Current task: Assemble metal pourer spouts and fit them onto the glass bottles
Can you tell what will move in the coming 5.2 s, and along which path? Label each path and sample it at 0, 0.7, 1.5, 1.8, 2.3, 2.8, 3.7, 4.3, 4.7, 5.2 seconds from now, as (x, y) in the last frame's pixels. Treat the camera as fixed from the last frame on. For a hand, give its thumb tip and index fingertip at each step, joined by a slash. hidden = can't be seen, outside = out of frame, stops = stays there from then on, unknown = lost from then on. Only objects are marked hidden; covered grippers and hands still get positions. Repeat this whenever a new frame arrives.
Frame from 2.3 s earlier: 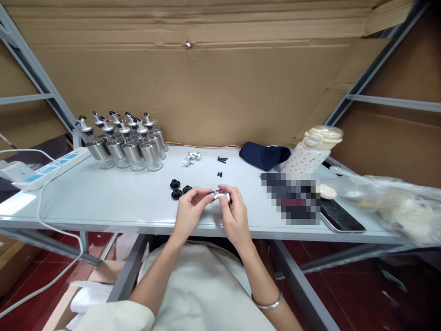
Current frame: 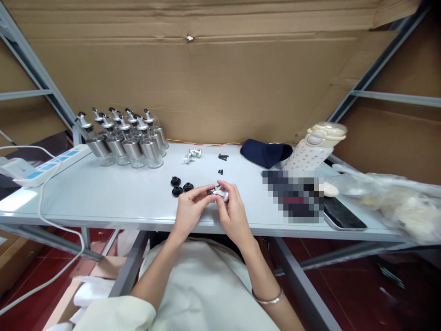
left hand: (217, 196)/(217, 186) (215, 194)/(218, 187) (215, 195)/(218, 188) (214, 192)/(218, 189) (214, 193)/(217, 187) (215, 193)/(219, 190) (209, 189)/(214, 198) (211, 191)/(219, 195) (215, 195)/(221, 187) (215, 197)/(218, 192)
right hand: (219, 195)/(216, 182) (218, 196)/(215, 180) (219, 196)/(217, 182) (218, 197)/(217, 181) (222, 194)/(220, 185) (222, 194)/(222, 182) (215, 197)/(213, 186) (218, 196)/(216, 192) (221, 194)/(218, 189) (218, 194)/(215, 190)

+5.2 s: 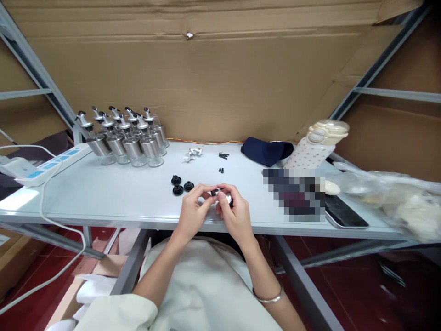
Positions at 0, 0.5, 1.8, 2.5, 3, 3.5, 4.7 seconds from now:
metal pourer spout with black cap: (222, 196) (225, 200) (223, 203) (221, 205) stops
steel-sleeved glass bottle with spout: hidden hidden (147, 122) (163, 117) (136, 126) (134, 141) hidden
left hand: (216, 196)/(218, 191) (214, 201)/(223, 197) (150, 103)/(152, 98) (164, 97)/(160, 94) (129, 91)/(125, 95) (150, 132)/(149, 132) (147, 112)/(142, 107)
right hand: (219, 193)/(216, 189) (214, 197)/(219, 195) (211, 200)/(210, 198) (210, 201)/(208, 199) stops

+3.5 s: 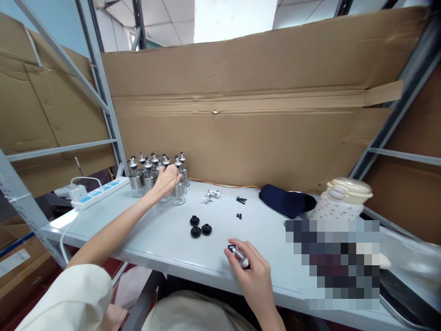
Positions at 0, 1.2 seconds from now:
left hand: (179, 173)/(178, 173) (179, 156)/(176, 152)

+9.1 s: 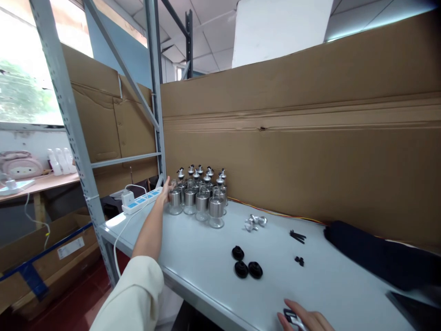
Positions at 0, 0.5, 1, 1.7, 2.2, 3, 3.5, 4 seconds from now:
metal pourer spout with black cap: hidden hidden outside outside outside (357, 260) (312, 245) (313, 249)
glass bottle with steel sleeve: (216, 210) (216, 210) (216, 210) (218, 209) (263, 258) (288, 293) (285, 291) (287, 295)
glass bottle with steel sleeve: (175, 200) (176, 199) (180, 197) (187, 201) stops
left hand: (174, 177)/(180, 180) (183, 201)/(178, 181) (192, 190)/(176, 172) (223, 200)/(221, 187) (270, 239)/(270, 214) outside/(294, 282) outside/(296, 290) outside/(293, 282)

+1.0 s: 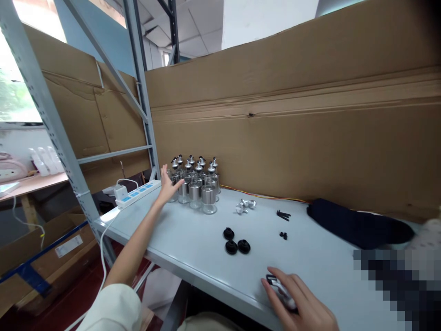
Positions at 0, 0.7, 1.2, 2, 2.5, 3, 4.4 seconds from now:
metal pourer spout with black cap: (281, 291) (306, 297) (314, 296) (326, 226) (291, 217) (293, 221) (293, 231)
glass bottle with steel sleeve: (209, 197) (211, 196) (250, 234) (274, 263) (272, 262) (274, 265) (277, 263)
left hand: (184, 180)/(167, 164) (214, 187)/(212, 175) (252, 215)/(253, 194) (295, 307)/(277, 252) (293, 303)/(278, 259) (292, 303)/(276, 252) (297, 313)/(296, 262)
right hand: (278, 292)/(264, 281) (283, 284)/(284, 286) (291, 276)/(285, 282) (338, 227)/(306, 206) (306, 217)/(287, 205) (303, 217)/(292, 222) (269, 248)/(275, 231)

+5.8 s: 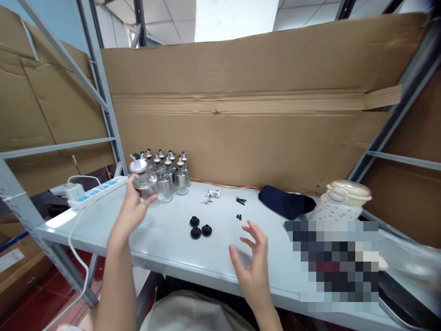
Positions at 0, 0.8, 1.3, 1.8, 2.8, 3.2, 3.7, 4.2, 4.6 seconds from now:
metal pourer spout with black cap: (138, 164) (122, 162) (128, 160) (135, 161) stops
glass bottle with steel sleeve: (145, 184) (125, 181) (131, 179) (137, 182) stops
glass bottle with steel sleeve: (138, 183) (138, 183) (141, 183) (144, 186) (150, 184) stops
glass bottle with steel sleeve: (152, 183) (152, 183) (155, 184) (159, 187) (166, 186) stops
glass bottle with steel sleeve: (165, 187) (165, 187) (168, 187) (173, 189) (179, 190) stops
left hand: (155, 193)/(141, 176) (135, 187)/(122, 177) (139, 190)/(133, 183) (146, 195)/(133, 182) (171, 193)/(157, 169) (178, 200)/(185, 190) (177, 195)/(175, 178) (189, 209)/(194, 195) (206, 222)/(209, 212)
right hand: (235, 243)/(249, 223) (238, 249)/(231, 229) (236, 248)/(227, 232) (233, 246)/(226, 234) (232, 245)/(225, 235) (232, 246)/(224, 236) (230, 247)/(223, 239) (231, 247)/(222, 242) (230, 247)/(222, 243)

